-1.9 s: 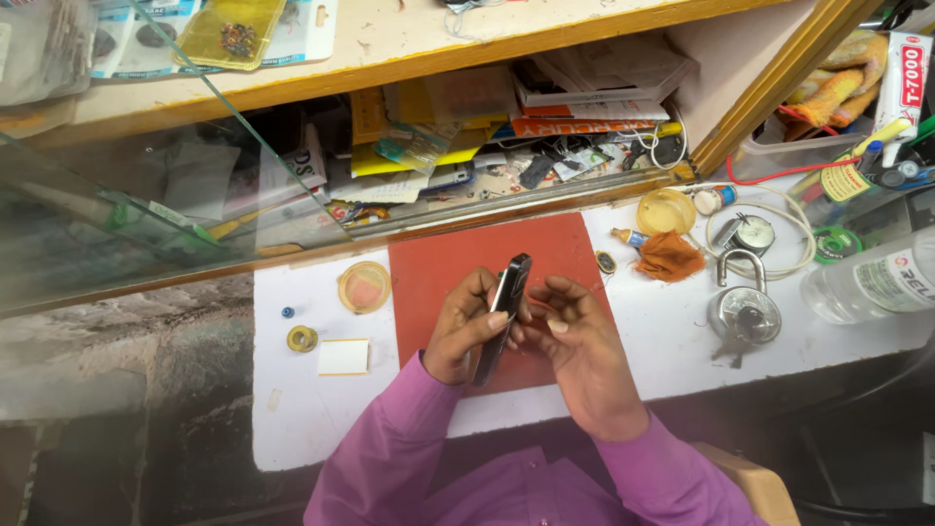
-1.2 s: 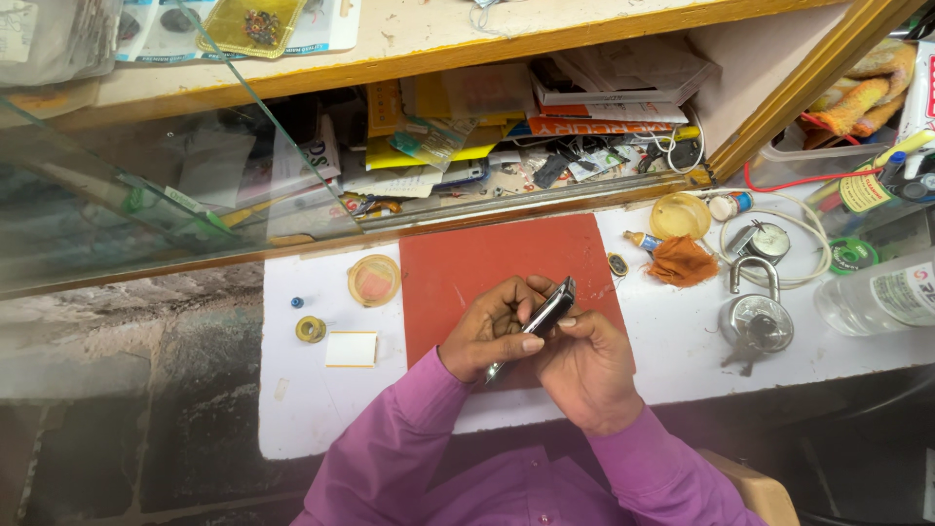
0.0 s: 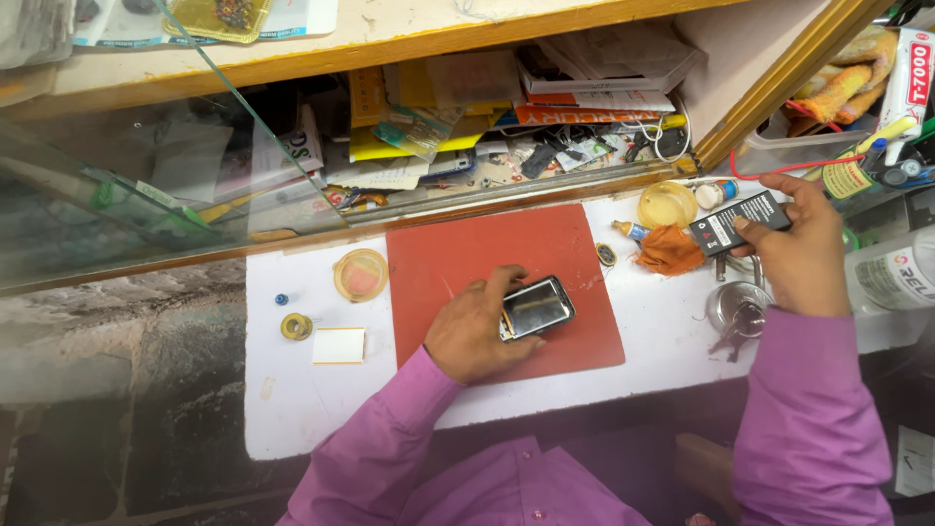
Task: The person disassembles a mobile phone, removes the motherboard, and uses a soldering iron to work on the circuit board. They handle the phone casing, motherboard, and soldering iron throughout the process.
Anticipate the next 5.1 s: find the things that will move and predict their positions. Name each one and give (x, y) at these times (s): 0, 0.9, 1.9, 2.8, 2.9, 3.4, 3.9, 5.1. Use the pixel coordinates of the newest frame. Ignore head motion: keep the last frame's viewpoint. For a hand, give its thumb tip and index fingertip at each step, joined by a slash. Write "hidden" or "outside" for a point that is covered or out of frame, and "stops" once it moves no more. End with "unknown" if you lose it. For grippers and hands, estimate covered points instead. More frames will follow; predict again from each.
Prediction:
black phone casing: (529, 310) (483, 288) (536, 282) (619, 275) (609, 279) (581, 287) (571, 247) (571, 247)
blue phone motherboard with white-backed display: (514, 313) (487, 304) (461, 289) (466, 307) (467, 305) (470, 300) (487, 310) (493, 337)
left hand: (537, 345)/(522, 272) (453, 283)/(490, 245) (425, 260)/(481, 238) (448, 281)/(484, 272) (447, 277)/(483, 270) (444, 268)/(480, 262) (468, 296)/(502, 272) (494, 324)/(511, 300)
right hand: (738, 219)/(759, 177) (471, 360)/(495, 310) (541, 344)/(555, 293) (620, 326)/(649, 278) (607, 328)/(637, 281) (577, 332)/(607, 285) (569, 334)/(605, 286) (526, 339)/(527, 288)

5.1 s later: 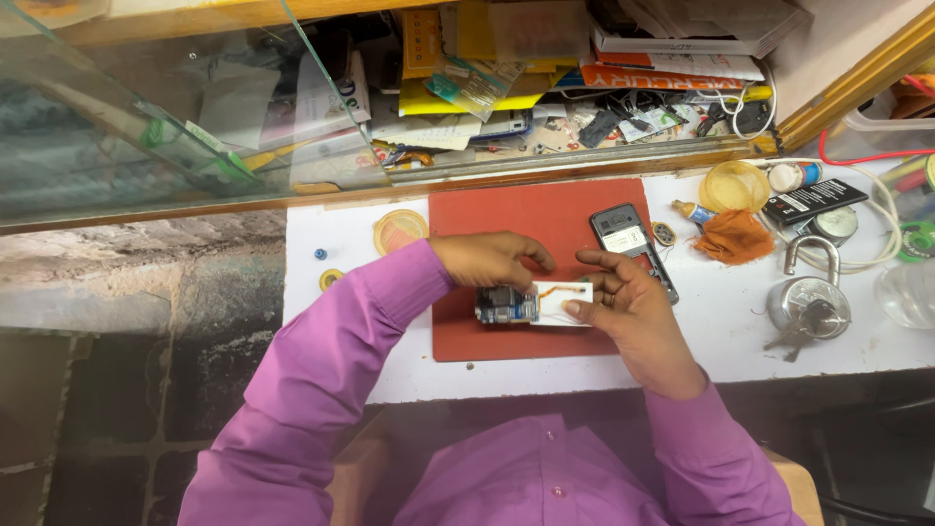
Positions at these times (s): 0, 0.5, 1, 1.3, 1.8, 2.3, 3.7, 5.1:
blue phone motherboard with white-backed display: (533, 304) (550, 249) (554, 243) (554, 244) (569, 230) (816, 55) (793, 27) (790, 65)
left hand: (534, 290)/(553, 267) (536, 249)/(548, 231) (540, 244)/(551, 229) (540, 244)/(551, 229) (552, 232)/(559, 217) (760, 60)/(770, 36) (743, 26)/(761, 15) (743, 68)/(756, 56)
right hand: (570, 308)/(575, 255) (596, 243)/(604, 213) (598, 238)/(607, 209) (599, 238)/(605, 211) (610, 240)/(622, 201) (840, 69)/outside (824, 18)/outside (824, 58)/outside

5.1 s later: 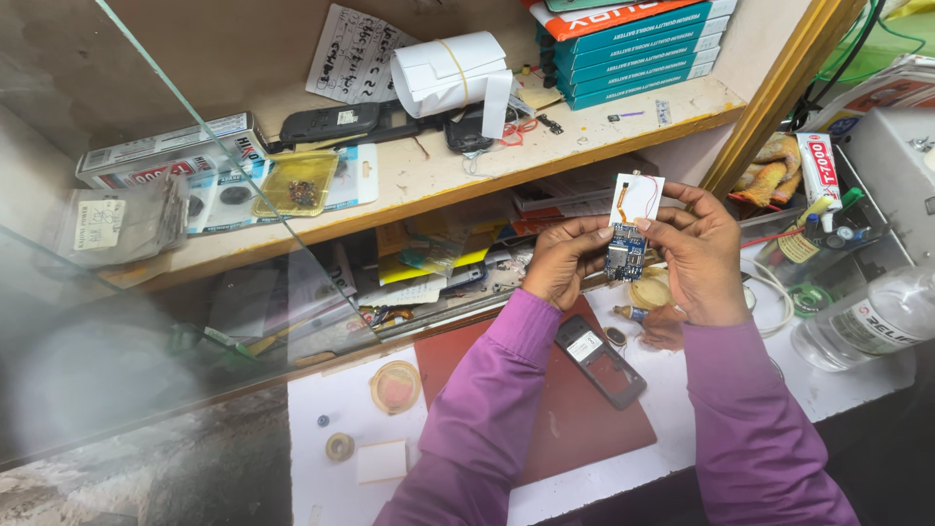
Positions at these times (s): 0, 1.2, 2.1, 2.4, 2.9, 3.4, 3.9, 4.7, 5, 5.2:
blue phone motherboard with white-backed display: (631, 226) (636, 230) (636, 233) (640, 237) (639, 237) (639, 239) (640, 247) (505, 435) (517, 447) (510, 430)
small oval metal-rimmed part: (615, 336) (615, 336) (615, 336) (615, 336) (615, 336) (615, 336) (615, 336) (616, 351) (617, 356) (627, 354)
left hand: (606, 231)/(612, 223) (613, 237)/(616, 227) (611, 238)/(618, 229) (612, 239)/(619, 230) (613, 241)/(620, 232) (613, 241)/(619, 234) (613, 248)/(621, 240) (495, 425)/(506, 417) (512, 434)/(522, 426) (506, 419)/(524, 419)
right hand: (644, 222)/(660, 186) (649, 228)/(664, 192) (648, 230)/(663, 195) (652, 238)/(668, 207) (652, 238)/(668, 208) (652, 238)/(667, 209) (651, 249)/(669, 220) (628, 360)/(600, 341) (630, 367)/(610, 348) (639, 364)/(620, 348)

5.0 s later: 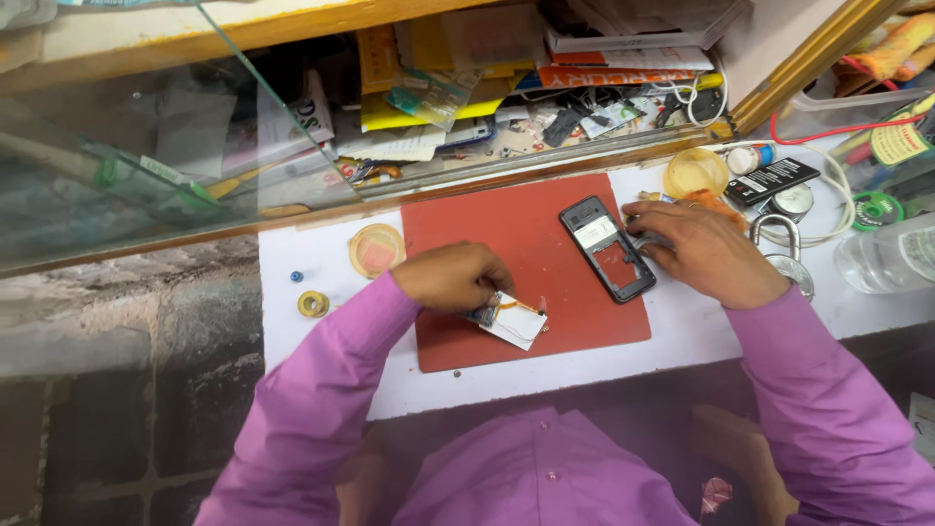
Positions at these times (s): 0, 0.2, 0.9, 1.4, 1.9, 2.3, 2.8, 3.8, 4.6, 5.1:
blue phone motherboard with white-backed display: (498, 316) (494, 298) (500, 298) (499, 284) (507, 291) (514, 304) (527, 294) (557, 226) (555, 229) (513, 299)
small oval metal-rimmed part: (637, 234) (650, 234) (678, 239) (636, 241) hidden hidden hidden hidden hidden hidden
left hand: (495, 301)/(508, 295) (491, 285)/(511, 287) (514, 256)/(533, 232) (508, 268)/(473, 244) (503, 271)/(485, 225) (517, 280)/(509, 233) (525, 294)/(521, 292) (553, 223)/(563, 213) (549, 226)/(560, 217) (512, 293)/(513, 287)
right hand: (649, 249)/(631, 224) (661, 247)/(644, 225) (686, 247)/(671, 226) (648, 244)/(638, 226) (539, 259)/(530, 243) (534, 278)/(524, 252) (554, 267)/(546, 252) (591, 215)/(589, 193) (589, 218)/(587, 196) (605, 288)/(601, 270)

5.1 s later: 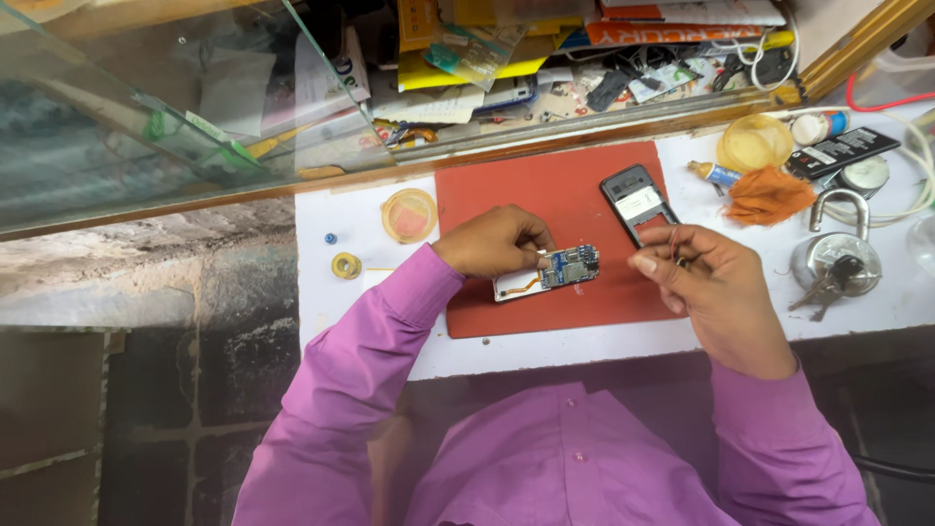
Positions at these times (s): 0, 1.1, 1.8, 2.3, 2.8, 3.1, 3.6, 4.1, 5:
blue phone motherboard with white-backed display: (546, 272) (622, 114) (623, 85) stops
left hand: (546, 265)/(547, 259) (604, 110)/(609, 87) (610, 90)/(606, 76) (607, 94)/(604, 81) stops
right hand: (647, 262)/(643, 243) (650, 157)/(643, 131) (653, 105)/(655, 88) stops

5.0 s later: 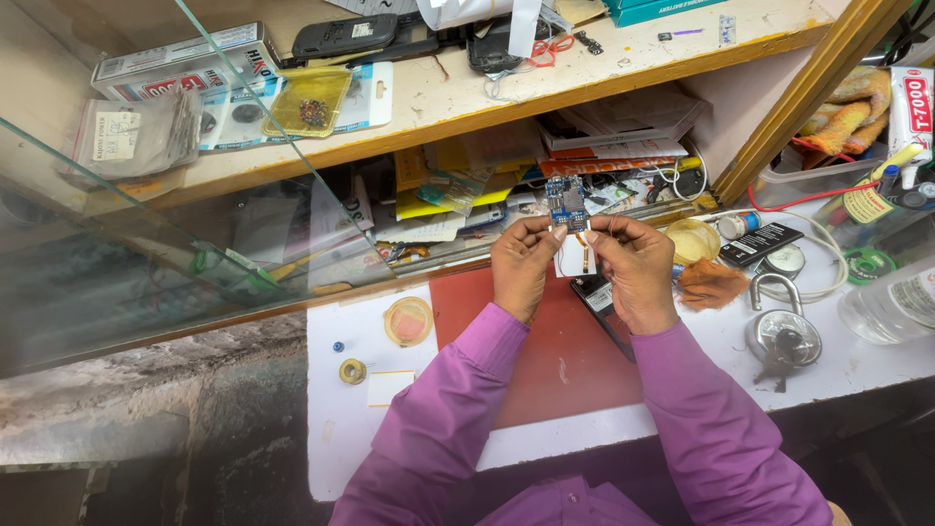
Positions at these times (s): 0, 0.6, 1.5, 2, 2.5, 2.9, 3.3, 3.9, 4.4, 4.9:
blue phone motherboard with white-backed display: (570, 225) (571, 225) (570, 226) (572, 225) (571, 227) (571, 226) (571, 227) (568, 300) (543, 358) (536, 354)
left hand: (561, 232)/(558, 222) (563, 232)/(558, 221) (564, 231)/(559, 221) (564, 231)/(560, 222) (562, 232)/(560, 223) (562, 231)/(559, 224) (562, 232)/(559, 221) (558, 295)/(562, 287) (542, 355)/(540, 342) (526, 348)/(529, 337)
right hand: (592, 237)/(593, 222) (592, 235)/(593, 223) (595, 237)/(595, 222) (593, 237)/(596, 222) (594, 237)/(594, 222) (595, 237)/(594, 223) (596, 238)/(595, 224) (644, 268)/(638, 250) (607, 322)/(600, 301) (618, 296)/(618, 279)

